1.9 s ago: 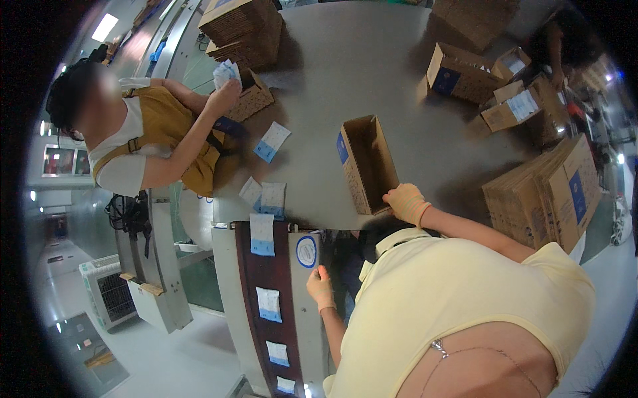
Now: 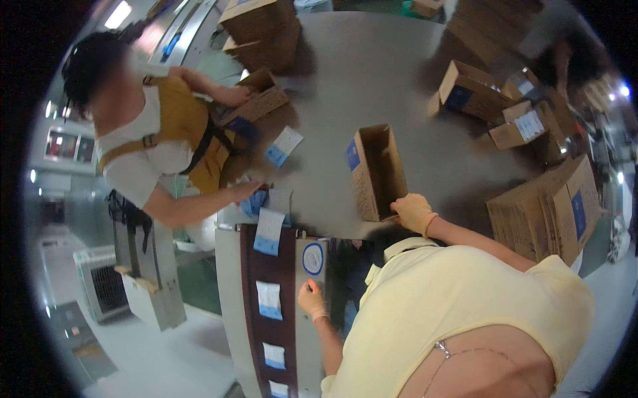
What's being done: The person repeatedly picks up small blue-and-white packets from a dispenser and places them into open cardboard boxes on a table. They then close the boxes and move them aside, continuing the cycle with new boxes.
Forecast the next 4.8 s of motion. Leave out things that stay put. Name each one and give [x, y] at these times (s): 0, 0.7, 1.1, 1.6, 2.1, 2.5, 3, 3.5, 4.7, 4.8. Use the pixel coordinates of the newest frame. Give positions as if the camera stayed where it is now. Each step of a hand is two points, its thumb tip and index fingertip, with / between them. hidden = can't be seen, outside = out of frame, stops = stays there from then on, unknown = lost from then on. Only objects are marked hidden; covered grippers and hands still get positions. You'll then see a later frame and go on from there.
brown cardboard box with blue label: [378, 173] [373, 170] [370, 168] [366, 168] [364, 164] [353, 162] [355, 158] [361, 164] [362, 170] [361, 170]
bunch of blue-and-white packets: [269, 299] [272, 295] [273, 313] [275, 208] [341, 187] [317, 158] [365, 176] [362, 194] [369, 195] [367, 195]
bunch of blue-and-white packets: hidden hidden hidden hidden hidden hidden [394, 192] [394, 192] [277, 197] [282, 193]
left hand: [311, 278]/[312, 288] [272, 297]/[261, 295] [275, 316]/[260, 313] [275, 203]/[265, 206] [338, 195]/[330, 180] [323, 164]/[317, 145] [366, 201]/[359, 160] [358, 168]/[355, 166] [278, 204]/[270, 199] [287, 202]/[278, 192]
right hand: [399, 217]/[399, 211] [399, 212]/[397, 206] [395, 211]/[391, 204] [394, 212]/[392, 208] [387, 211]/[384, 209] [377, 214]/[375, 210] [373, 216]/[371, 214] [370, 222]/[368, 219] [385, 214]/[381, 208] [384, 214]/[381, 210]

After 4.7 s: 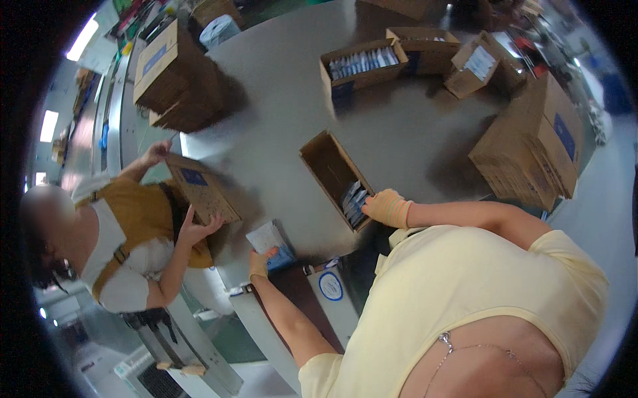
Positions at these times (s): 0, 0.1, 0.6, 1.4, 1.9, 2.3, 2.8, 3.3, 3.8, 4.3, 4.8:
brown cardboard box with blue label: [338, 181] [337, 181] [329, 177] [324, 183] [335, 172] [343, 169] [340, 175] [330, 175] [325, 180] [332, 170] [407, 101]
bunch of blue-and-white packets: [355, 203] [354, 204] [350, 201] [344, 203] [353, 193] [357, 201] [354, 202] [347, 202] [342, 203] [348, 194] [406, 120]
bunch of blue-and-white packets: [270, 245] [273, 238] [298, 187] [335, 179] [343, 178] stops
bunch of blue-and-white packets: hidden hidden hidden hidden [309, 336] [309, 336] [267, 251] [318, 190] [305, 156] [331, 146] [331, 146]
brown cardboard box of packets: [363, 70] [363, 70] [363, 70] [363, 70] [363, 70] [363, 70] [363, 70] [363, 70] [363, 70] [363, 70] [373, 58]
left hand: [274, 245]/[265, 242] [282, 239]/[269, 232] [304, 197]/[288, 187] [323, 154]/[314, 149] [343, 205]/[336, 192] [320, 360]/[309, 361] [268, 263]/[257, 264] [314, 207]/[307, 198] [305, 164]/[293, 153] [327, 166]/[313, 157] [329, 74]/[314, 68]
right hand: [378, 213]/[372, 209] [377, 214]/[372, 211] [371, 217]/[365, 213] [366, 219]/[363, 216] [377, 209]/[369, 205] [380, 206]/[370, 202] [379, 209]/[371, 205] [373, 215]/[365, 210] [367, 218]/[359, 212] [369, 212]/[365, 206] [414, 146]/[418, 144]

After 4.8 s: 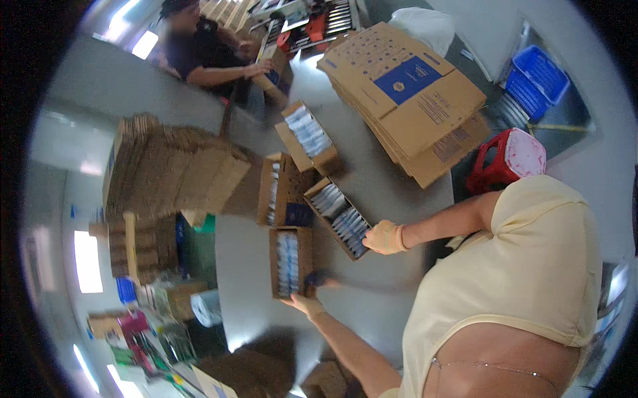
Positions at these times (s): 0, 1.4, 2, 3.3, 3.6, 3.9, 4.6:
brown cardboard box with blue label: [339, 218] hidden [316, 109] stops
brown cardboard box of packets: [291, 263] hidden [292, 119] stops
brown cardboard box with blue label: [404, 85] [376, 83] [355, 296] [364, 306] [394, 290] [386, 309] [387, 316]
left hand: [294, 284]/[283, 286] [374, 135]/[343, 129] [372, 322]/[373, 307] [380, 315]/[376, 316] [403, 305]/[406, 298] [393, 318]/[393, 324] [398, 317]/[383, 327]
right hand: [382, 241]/[382, 235] [421, 96]/[445, 68] [391, 312]/[372, 305] [417, 262]/[391, 264] [436, 269]/[433, 269] [431, 287]/[431, 284] [429, 295]/[428, 292]

